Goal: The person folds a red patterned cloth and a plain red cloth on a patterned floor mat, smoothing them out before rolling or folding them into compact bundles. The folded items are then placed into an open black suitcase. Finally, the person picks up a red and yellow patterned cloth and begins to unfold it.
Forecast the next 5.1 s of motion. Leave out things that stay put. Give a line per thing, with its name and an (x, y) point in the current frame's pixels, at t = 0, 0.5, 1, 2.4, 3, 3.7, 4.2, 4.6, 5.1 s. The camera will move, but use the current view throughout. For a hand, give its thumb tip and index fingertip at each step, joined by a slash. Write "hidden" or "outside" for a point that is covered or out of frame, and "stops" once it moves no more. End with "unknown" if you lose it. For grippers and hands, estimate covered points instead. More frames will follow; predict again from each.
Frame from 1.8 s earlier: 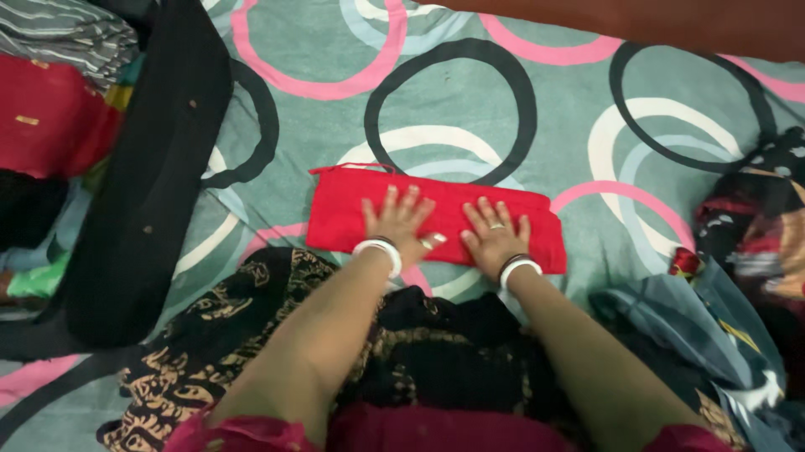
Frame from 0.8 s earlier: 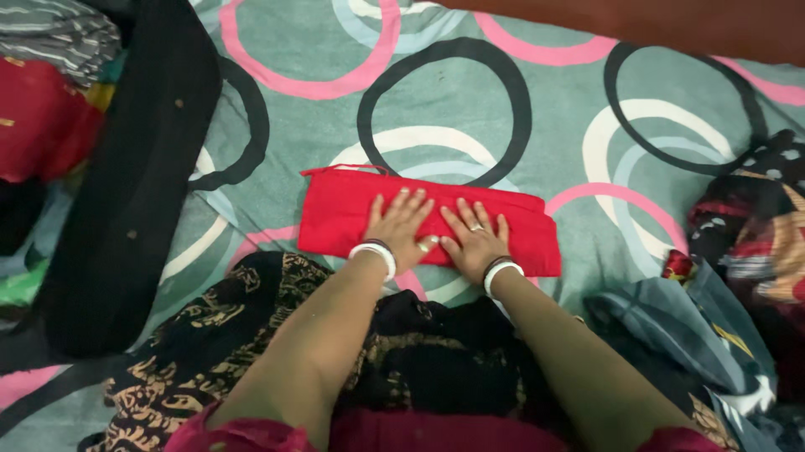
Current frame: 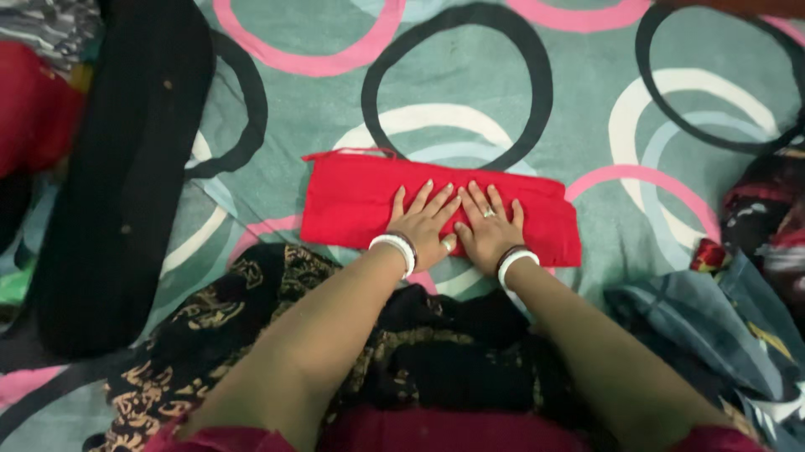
left hand: (453, 243)/(455, 199) (348, 185)/(315, 156) (462, 235)/(457, 190) (410, 210)/(387, 170) (467, 233)/(445, 190) (364, 183)/(324, 149) (451, 235)/(452, 194) (351, 186)/(315, 159) (450, 233)/(455, 190)
right hand: (458, 229)/(463, 192) (546, 201)/(572, 181) (443, 238)/(451, 197) (475, 225)/(497, 186) (448, 240)/(450, 197) (536, 203)/(578, 175) (452, 240)/(452, 205) (527, 209)/(553, 186) (459, 226)/(461, 192)

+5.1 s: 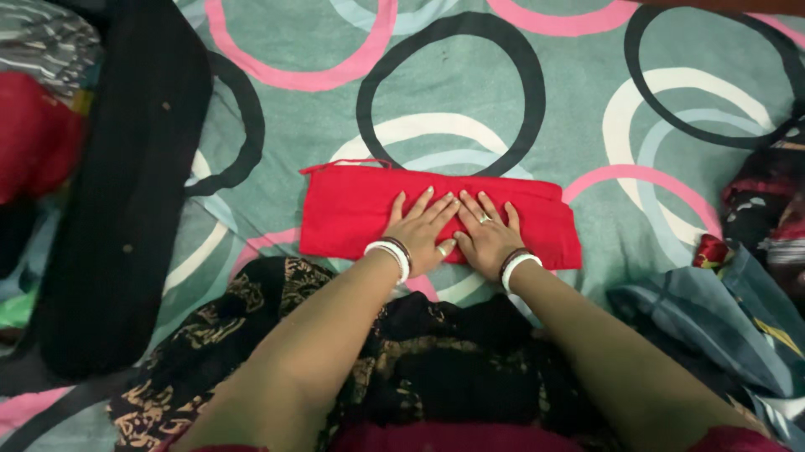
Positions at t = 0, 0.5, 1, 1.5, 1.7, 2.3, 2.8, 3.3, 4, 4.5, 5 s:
left hand: (451, 245)/(454, 200) (375, 209)/(350, 171) (452, 244)/(455, 193) (429, 234)/(408, 185) (361, 200)/(319, 169) (462, 243)/(455, 194) (354, 192)/(316, 167) (465, 196)/(463, 176) (347, 169)/(330, 152) (451, 240)/(453, 192) (354, 193)/(317, 162)
right hand: (460, 237)/(461, 201) (515, 216)/(532, 187) (454, 232)/(460, 196) (479, 227)/(489, 192) (545, 212)/(572, 189) (450, 240)/(461, 195) (539, 204)/(569, 187) (478, 194)/(466, 173) (568, 189)/(565, 175) (457, 231)/(460, 195) (537, 204)/(561, 181)

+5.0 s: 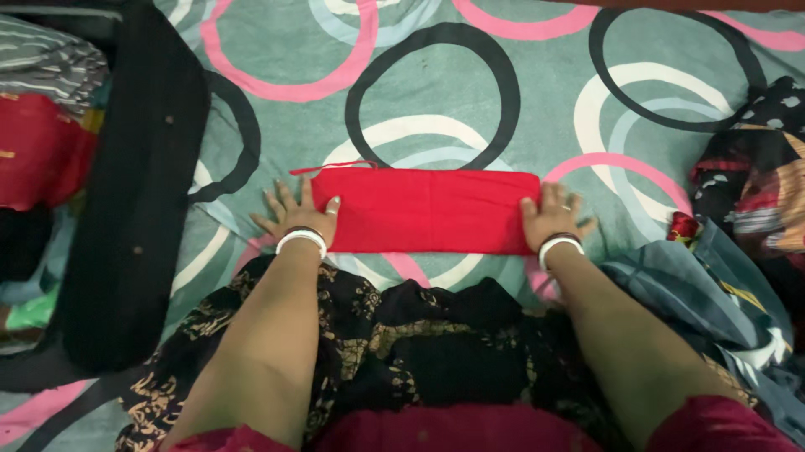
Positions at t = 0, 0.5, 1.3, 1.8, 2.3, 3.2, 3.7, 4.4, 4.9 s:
plain red cloth with drawstring: (424, 211) (424, 211) (424, 211) (424, 211) (424, 211) (424, 211) (424, 211) (424, 211) (438, 200)
left hand: (346, 198)/(311, 171) (453, 242)/(446, 197) (435, 218)/(415, 176) (446, 232)/(436, 186) (395, 192)/(362, 161) (344, 194)/(304, 170) (454, 242)/(445, 194) (345, 199)/(303, 175) (359, 189)/(333, 169)
right hand: (520, 199)/(542, 178) (445, 230)/(451, 197) (468, 219)/(479, 181) (443, 233)/(447, 193) (507, 194)/(532, 167) (529, 200)/(563, 182) (442, 240)/(449, 199) (522, 205)/(551, 190) (516, 204)/(543, 179)

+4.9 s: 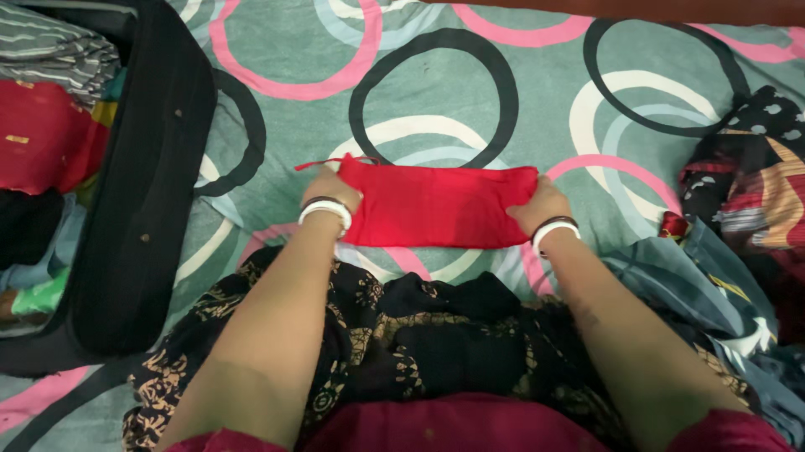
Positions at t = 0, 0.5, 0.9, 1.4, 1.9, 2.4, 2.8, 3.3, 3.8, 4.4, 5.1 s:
plain red cloth with drawstring: (435, 205) (435, 204) (436, 208) (436, 205) (433, 208) (430, 202) (429, 205) (397, 212) (406, 215) (422, 256) (417, 282)
left hand: (358, 194)/(332, 174) (419, 203)/(394, 179) (418, 219)/(418, 191) (426, 223)/(423, 190) (428, 227)/(423, 192) (437, 247)/(415, 197) (415, 245)/(413, 201) (377, 214)/(346, 179) (458, 291)/(469, 221) (441, 265)/(449, 236) (398, 254)/(370, 225)
right hand: (510, 210)/(536, 185) (456, 223)/(469, 194) (458, 218)/(454, 195) (450, 225)/(451, 191) (445, 231)/(448, 193) (439, 236)/(448, 198) (438, 235)/(445, 199) (457, 218)/(473, 186) (484, 222)/(494, 207) (487, 278)/(483, 227) (471, 246)/(476, 228)

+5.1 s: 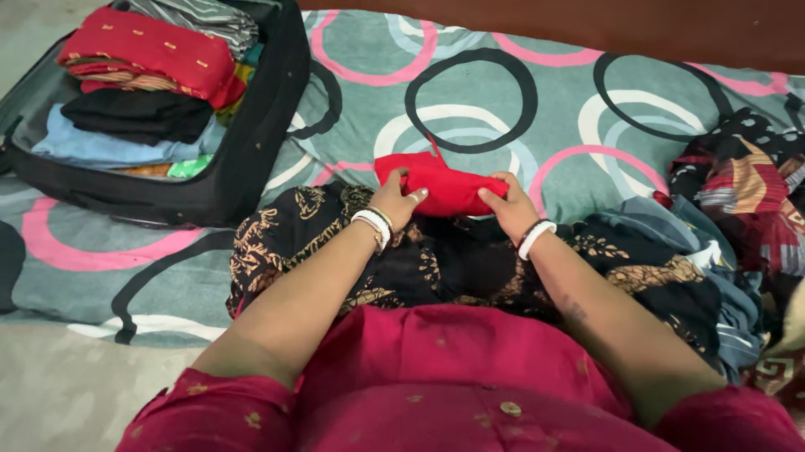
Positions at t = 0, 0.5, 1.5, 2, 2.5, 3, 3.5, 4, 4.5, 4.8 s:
plain red cloth with drawstring: (440, 187) (435, 176) (468, 150) (465, 164) (466, 170) (464, 171) (465, 167) (468, 162) (466, 166) (466, 169)
left hand: (424, 192)/(404, 172) (422, 169)/(404, 164) (437, 181)/(444, 157) (436, 194)/(434, 186) (442, 184)/(427, 189) (441, 173)/(423, 192) (444, 175)/(423, 174) (448, 213)/(451, 175) (445, 195)/(449, 175) (441, 203)/(447, 185)
right hand: (482, 190)/(487, 180) (471, 165)/(467, 161) (493, 189)/(493, 178) (481, 197)/(479, 195) (486, 187)/(488, 198) (478, 185)/(490, 203) (479, 184)/(493, 180) (473, 219)/(470, 177) (475, 210)/(464, 171) (485, 217)/(464, 179)

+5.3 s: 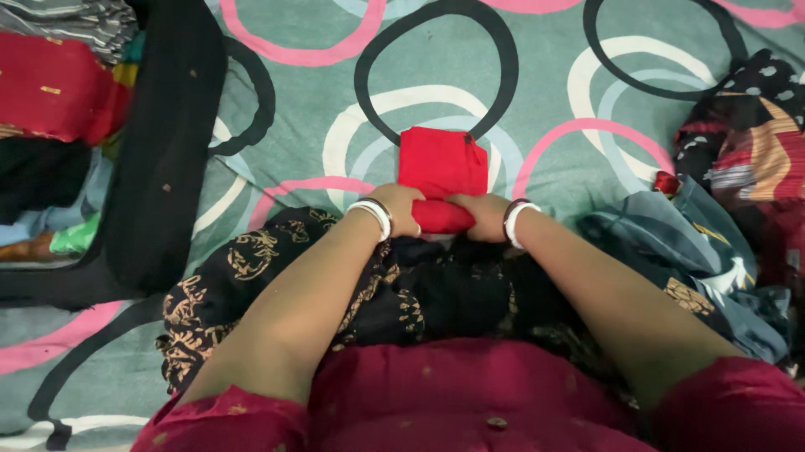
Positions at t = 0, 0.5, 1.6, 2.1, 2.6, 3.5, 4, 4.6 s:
plain red cloth with drawstring: (441, 182) (439, 175) (434, 202) (438, 203) (434, 195) (364, 136) outside (3, 203)
left hand: (417, 231)/(421, 200) (415, 176)/(398, 175) (414, 189)/(405, 198) (393, 157)/(380, 185) (419, 180)/(389, 174) (359, 111)/(292, 92) outside outside
right hand: (469, 234)/(447, 198) (459, 186)/(463, 176) (437, 230)/(435, 185) (434, 210)/(438, 193) (443, 170)/(432, 182) (481, 196)/(469, 197) (467, 223)/(461, 222) (422, 235)/(421, 217)

